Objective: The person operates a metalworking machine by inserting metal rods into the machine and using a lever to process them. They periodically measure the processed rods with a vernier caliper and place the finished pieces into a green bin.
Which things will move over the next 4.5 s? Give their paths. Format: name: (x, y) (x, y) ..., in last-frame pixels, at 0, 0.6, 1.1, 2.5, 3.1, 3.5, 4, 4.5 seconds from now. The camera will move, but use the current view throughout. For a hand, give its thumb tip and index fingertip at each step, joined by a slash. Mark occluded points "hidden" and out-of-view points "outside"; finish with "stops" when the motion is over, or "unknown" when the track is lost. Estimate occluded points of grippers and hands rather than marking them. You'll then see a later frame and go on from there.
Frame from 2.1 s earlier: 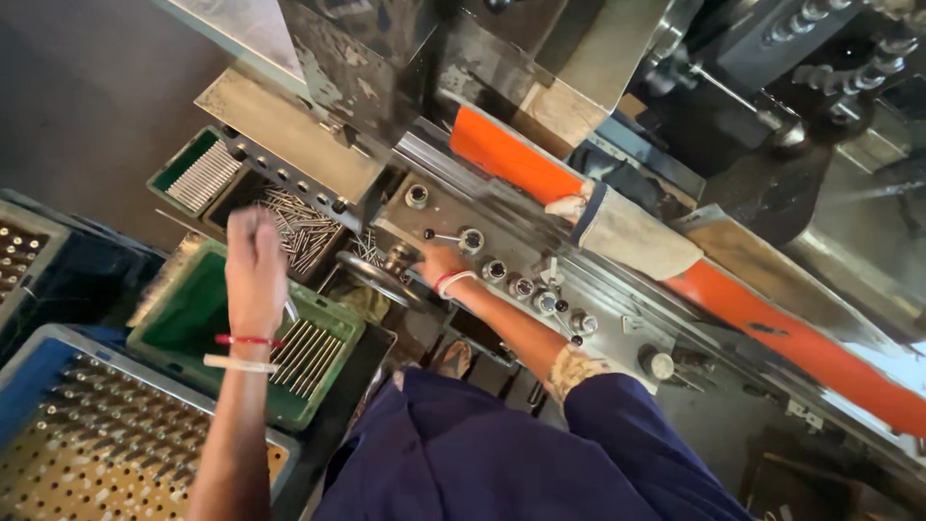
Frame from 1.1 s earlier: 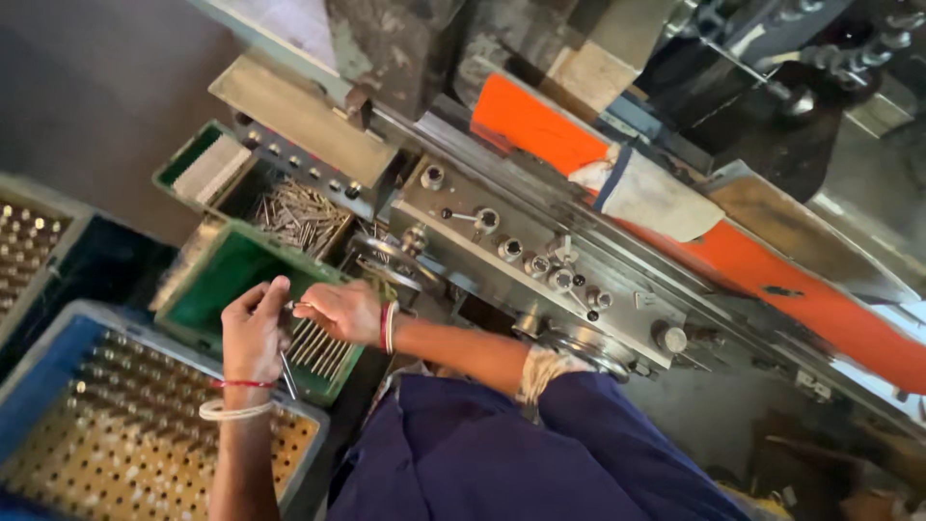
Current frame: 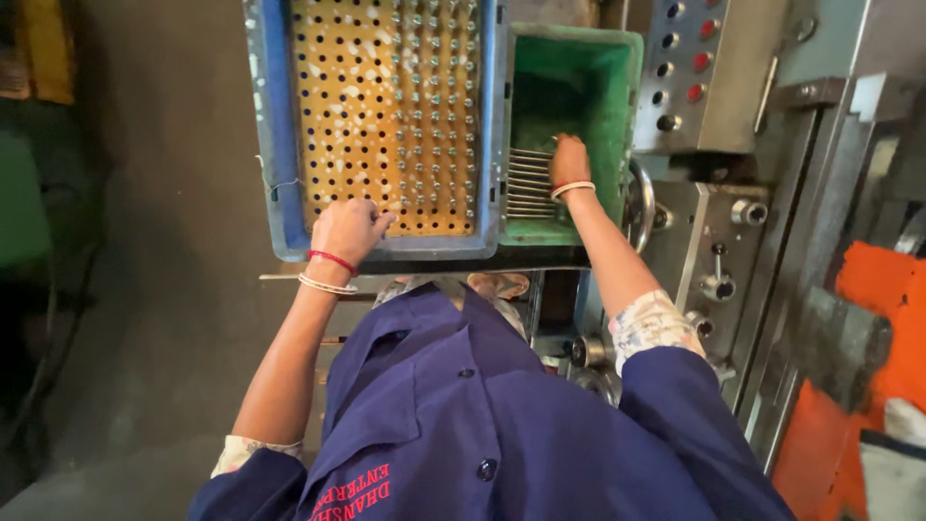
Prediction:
steel rod: hidden hidden hidden (619, 301) (581, 316) (585, 317) (588, 244) (844, 344)
metal lathe dog clamp: hidden hidden hidden (630, 248) (640, 321) (641, 323) (626, 207) hidden
small dark pointed hand tool: hidden hidden (561, 166) (633, 337) (721, 382) (707, 410) (694, 439) hidden
left hand: (394, 219)/(375, 225) (415, 208)/(397, 211) (408, 191)/(398, 198) (642, 232)/(646, 248) (672, 328)/(644, 325) (674, 335)/(640, 334) (640, 187)/(636, 205) outside
right hand: (559, 152)/(553, 145) (545, 181)/(547, 183) (555, 173)/(559, 171) (615, 338)/(630, 343) (642, 378)/(657, 373) (619, 361)/(603, 372) (659, 384)/(636, 407) outside

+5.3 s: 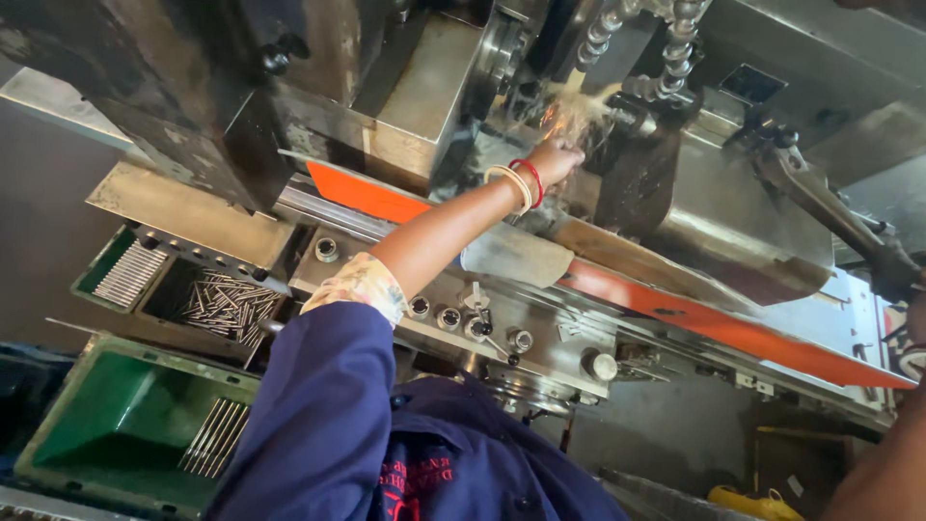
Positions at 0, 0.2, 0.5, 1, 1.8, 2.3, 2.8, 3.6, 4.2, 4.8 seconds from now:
steel rod: hidden hidden hidden (581, 101) (581, 101) (584, 101) (581, 102) (575, 106) (570, 109) (566, 126)
steel rod: hidden hidden hidden hidden hidden (574, 157) (573, 159) (576, 127) (578, 103) (574, 100)
metal lathe dog clamp: hidden hidden hidden (531, 78) (531, 78) (531, 78) (533, 81) (529, 107) stops
long tailstock lever with black grip: (846, 224) (842, 226) (838, 223) (834, 219) (839, 222) (840, 223) (841, 224) (837, 224) (834, 224) (805, 194)
left hand: (583, 155)/(579, 159) (575, 192)/(570, 194) (572, 212)/(564, 212) (579, 175)/(571, 177) (572, 84)/(574, 96) (565, 88)/(577, 96) (557, 83)/(552, 90) (558, 110)/(557, 116) (552, 96)/(550, 94) (558, 95)/(563, 93)
right hand: (887, 274)/(896, 275) (884, 269)/(889, 272) (881, 268)/(882, 272) (886, 271)/(881, 277) outside/(916, 288) unknown

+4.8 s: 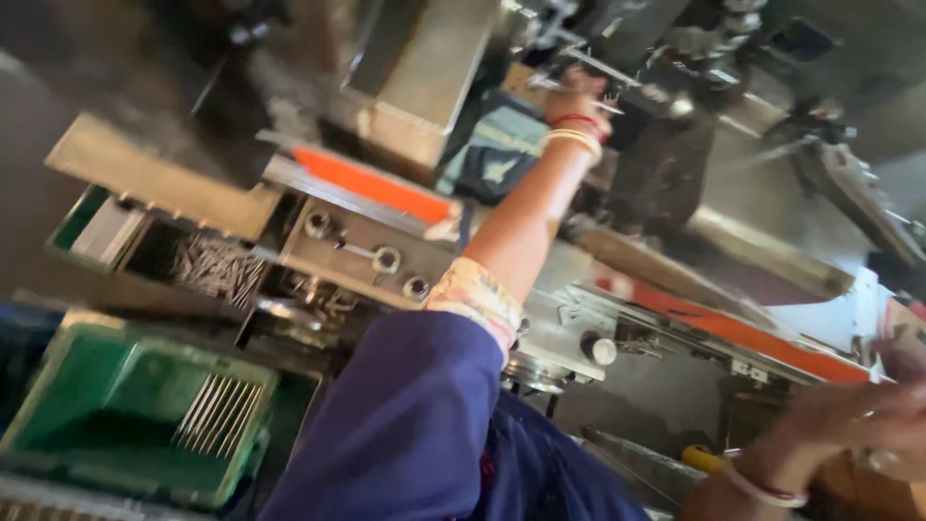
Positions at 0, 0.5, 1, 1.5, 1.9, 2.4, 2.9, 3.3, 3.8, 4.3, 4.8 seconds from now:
steel rod: (593, 103) (379, 250) (145, 410) (104, 450) (73, 480) (196, 399) (209, 395) (217, 382) hidden hidden hidden
steel rod: hidden hidden hidden hidden hidden hidden hidden hidden outside (154, 493) (152, 457)
metal lathe dog clamp: (546, 81) (200, 201) (71, 367) outside outside hidden hidden hidden outside (90, 503) (99, 517)
small dark pointed hand tool: hidden hidden hidden hidden hidden hidden hidden hidden (131, 519) (151, 518) (241, 493)
left hand: (585, 62)/(590, 59) (267, 194)/(254, 167) (99, 323)/(122, 339) (44, 383)/(71, 388) outside outside outside outside outside (120, 453)/(141, 449) (167, 446)/(164, 431)
right hand: (737, 338)/(767, 316) (351, 274)/(350, 241) (200, 309)/(209, 328) (76, 403)/(107, 406) (90, 460)/(74, 454) (199, 383)/(198, 384) (221, 377)/(216, 377) (265, 374)/(269, 370) outside outside (248, 507)/(259, 491)

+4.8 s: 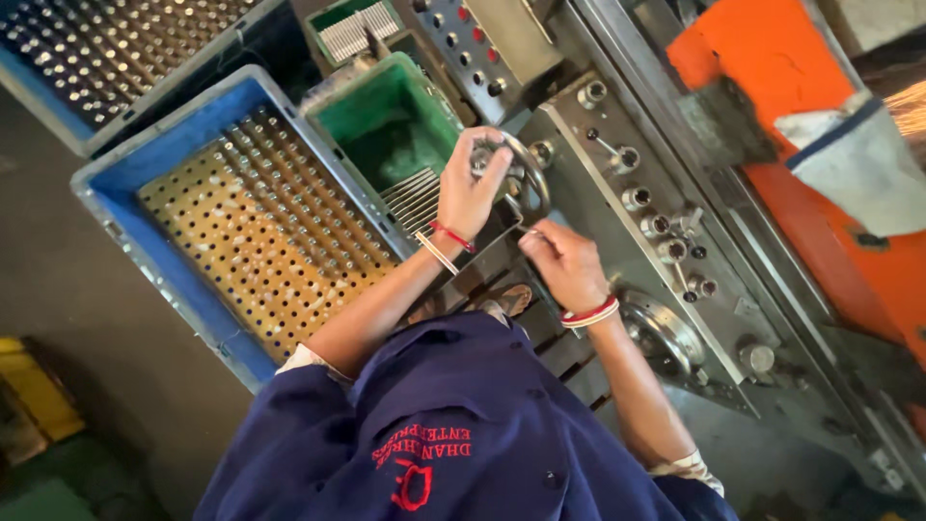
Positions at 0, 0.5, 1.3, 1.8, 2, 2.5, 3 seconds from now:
steel rod: (483, 159) (481, 252) (502, 250) (408, 231) (467, 190) (678, 170) (864, 152)
metal lathe dog clamp: (486, 156) (521, 221) (543, 212) (413, 189) (486, 144) outside hidden
small dark pointed hand tool: (524, 230) (602, 208) hidden hidden hidden hidden hidden
left hand: (506, 156)/(500, 146) (538, 201)/(531, 224) (549, 184)/(543, 192) (416, 173)/(419, 176) (492, 131)/(496, 138) outside outside
right hand: (527, 242)/(533, 239) (552, 252)/(555, 242) (568, 255)/(586, 288) (592, 405)/(601, 421) (652, 403)/(657, 405) outside unknown

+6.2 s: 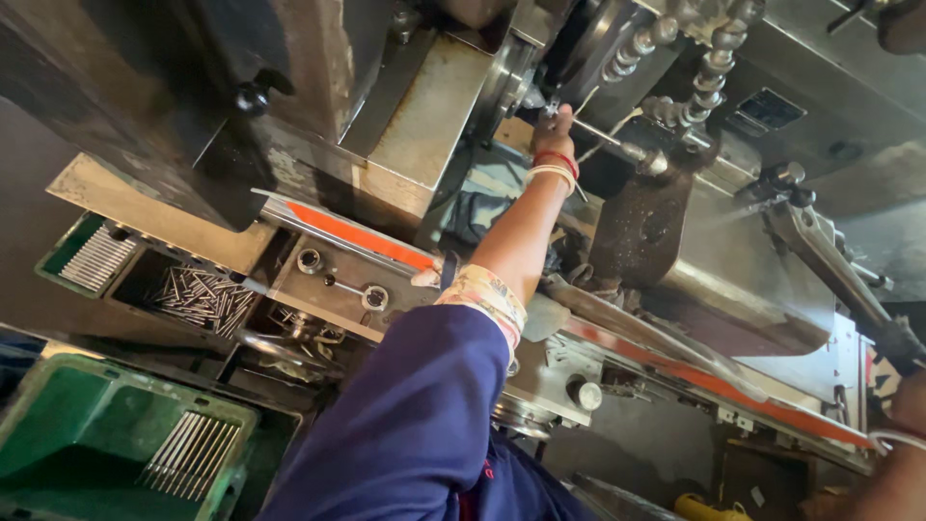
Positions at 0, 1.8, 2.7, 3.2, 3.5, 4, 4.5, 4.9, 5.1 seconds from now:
steel rod: (593, 132) (578, 133) (358, 301) (161, 452) (108, 474) (9, 513) (152, 440) (135, 461) (135, 461)
steel rod: (577, 185) (592, 130) (536, 172) hidden hidden hidden hidden hidden hidden
metal lathe dog clamp: (544, 104) (532, 130) (175, 275) (136, 363) (77, 409) outside hidden hidden hidden
metal lathe dog clamp: hidden (548, 79) (476, 128) hidden hidden hidden hidden hidden hidden
small dark pointed hand tool: hidden hidden hidden hidden hidden hidden hidden (166, 427) (152, 446)
left hand: (563, 99)/(556, 97) (557, 108)/(555, 105) (191, 270)/(197, 268) (130, 344)/(143, 358) (80, 392)/(83, 399) outside outside outside outside

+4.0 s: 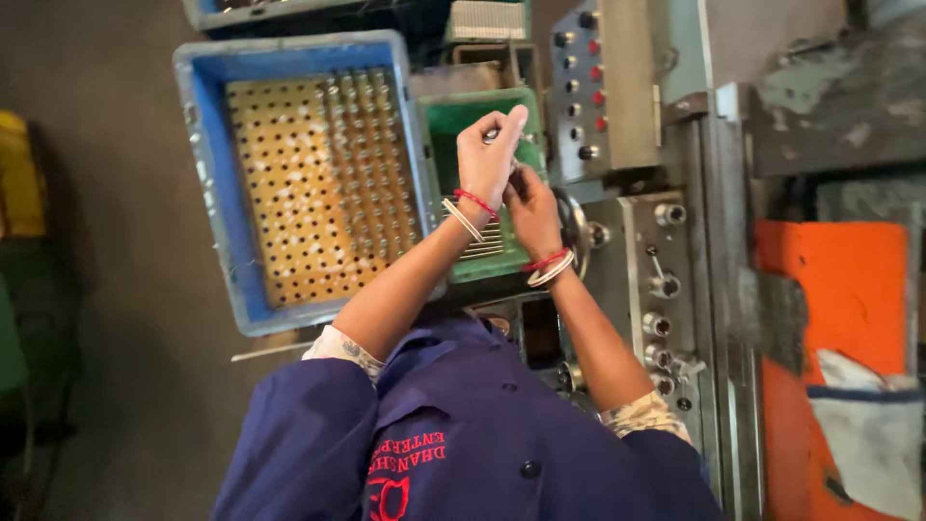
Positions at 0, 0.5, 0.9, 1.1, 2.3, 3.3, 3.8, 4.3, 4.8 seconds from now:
steel rod: (508, 177) (463, 188) (464, 193) (464, 193) hidden hidden hidden hidden hidden
steel rod: hidden hidden hidden hidden (551, 266) (503, 310) (548, 301) (596, 243) outside
metal lathe dog clamp: (501, 136) hidden hidden hidden (565, 260) (564, 300) (603, 266) (664, 205) outside
small dark pointed hand tool: hidden hidden (488, 195) (495, 204) (556, 328) hidden hidden hidden hidden
left hand: (513, 104)/(513, 135) (390, 257)/(384, 264) (423, 261)/(421, 266) (419, 259)/(417, 264) (584, 277)/(577, 257) (596, 299)/(560, 311) (613, 241)/(600, 253) (662, 200)/(657, 209) outside
right hand: (509, 180)/(505, 176) (485, 188)/(475, 181) (489, 198)/(484, 190) (488, 204)/(487, 194) (561, 334)/(560, 339) (574, 344)/(568, 346) (604, 341)/(593, 368) outside outside

